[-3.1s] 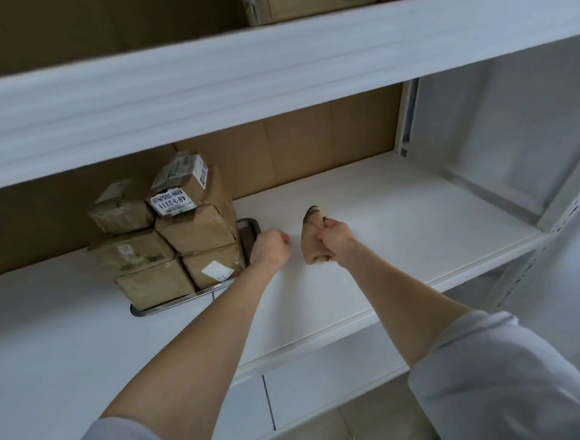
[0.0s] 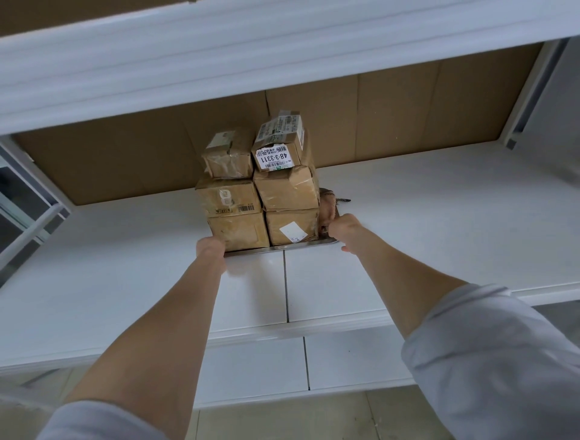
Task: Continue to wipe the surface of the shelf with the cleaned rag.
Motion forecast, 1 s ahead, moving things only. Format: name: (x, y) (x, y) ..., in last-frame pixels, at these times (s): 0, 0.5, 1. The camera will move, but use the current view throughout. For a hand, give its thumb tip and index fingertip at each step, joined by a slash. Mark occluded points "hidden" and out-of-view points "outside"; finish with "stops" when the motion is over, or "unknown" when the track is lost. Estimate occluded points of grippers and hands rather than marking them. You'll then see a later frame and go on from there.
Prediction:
brown rag: (328, 209) (340, 204) (341, 204)
metal tray stacked with cardboard boxes: (265, 195) (277, 188) (279, 189)
right hand: (334, 230)/(331, 232) (341, 229)/(340, 225) (347, 234)/(339, 233)

